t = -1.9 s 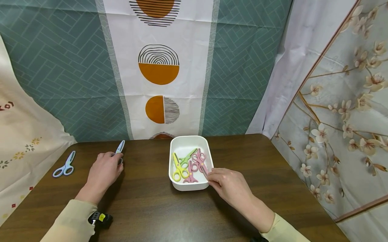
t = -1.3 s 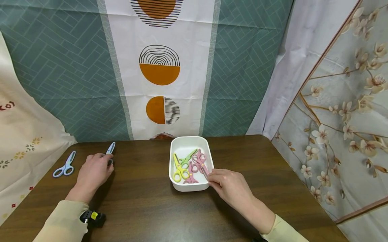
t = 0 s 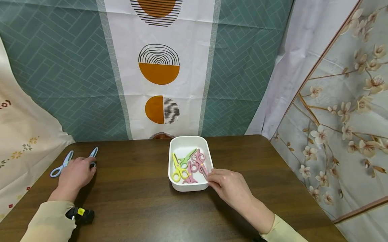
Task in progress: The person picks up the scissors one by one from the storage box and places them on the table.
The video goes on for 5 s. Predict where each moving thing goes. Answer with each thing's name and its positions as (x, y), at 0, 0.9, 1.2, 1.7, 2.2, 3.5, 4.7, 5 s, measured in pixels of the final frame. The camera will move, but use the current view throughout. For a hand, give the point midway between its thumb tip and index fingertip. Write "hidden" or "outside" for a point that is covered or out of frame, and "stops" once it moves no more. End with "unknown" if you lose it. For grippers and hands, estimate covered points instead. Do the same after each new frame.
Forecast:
light blue scissors: (93, 155) (93, 156) (91, 158) (88, 157) (86, 158) (85, 161) stops
left hand: (91, 165) (91, 167) (91, 170) (90, 168) (89, 169) (119, 155) (161, 159) (169, 163)

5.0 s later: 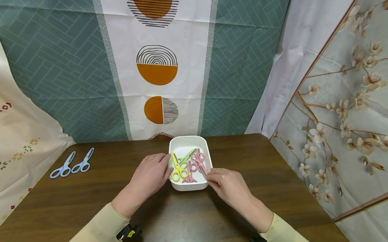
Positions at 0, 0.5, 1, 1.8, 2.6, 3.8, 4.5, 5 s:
yellow scissors: (178, 168) (178, 168) (178, 168) (176, 157) (176, 156) hidden (186, 158) (186, 158)
left hand: (168, 163) (180, 168) (182, 173) (180, 175) (181, 176) (183, 175) (187, 171) (188, 177)

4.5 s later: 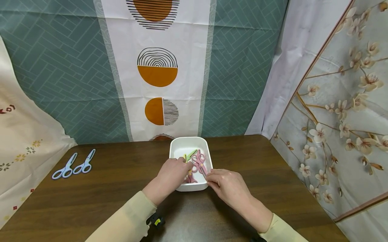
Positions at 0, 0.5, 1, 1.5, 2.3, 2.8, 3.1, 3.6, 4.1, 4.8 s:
yellow scissors: (185, 158) (185, 158) (185, 158) (186, 158) (188, 157) (186, 152) (181, 149) (171, 146) (162, 147) (145, 151)
left hand: (187, 172) (188, 178) (190, 174) (188, 175) (187, 171) (184, 166) (181, 162) (171, 159) (161, 158) (144, 161)

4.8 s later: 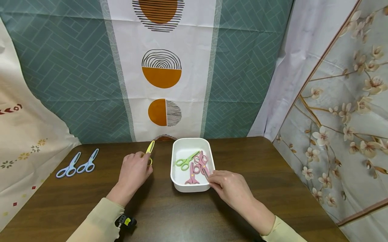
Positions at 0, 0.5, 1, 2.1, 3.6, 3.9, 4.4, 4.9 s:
yellow scissors: (149, 151) (134, 152) (126, 152) (113, 156) (111, 157) (109, 160) (107, 159) (105, 159)
left hand: (147, 161) (132, 162) (124, 162) (111, 165) (110, 169) (107, 174) stops

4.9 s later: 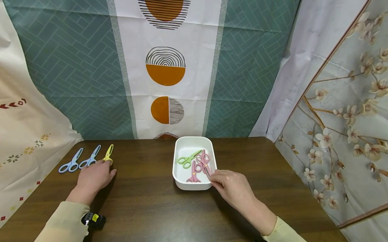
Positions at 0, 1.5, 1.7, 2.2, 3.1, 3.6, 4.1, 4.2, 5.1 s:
left hand: (109, 170) (109, 166) (111, 164) (121, 159) (154, 155) (171, 160) (186, 166) (188, 167) (195, 179)

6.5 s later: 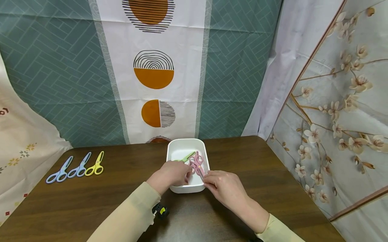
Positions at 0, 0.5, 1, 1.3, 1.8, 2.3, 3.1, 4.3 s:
pink scissors: (187, 178) (184, 179) (184, 179) (183, 178) (182, 175) (181, 172) (179, 158) (160, 149)
left hand: (184, 181) (184, 176) (183, 176) (182, 175) (181, 173) (180, 173) (176, 168) (156, 160)

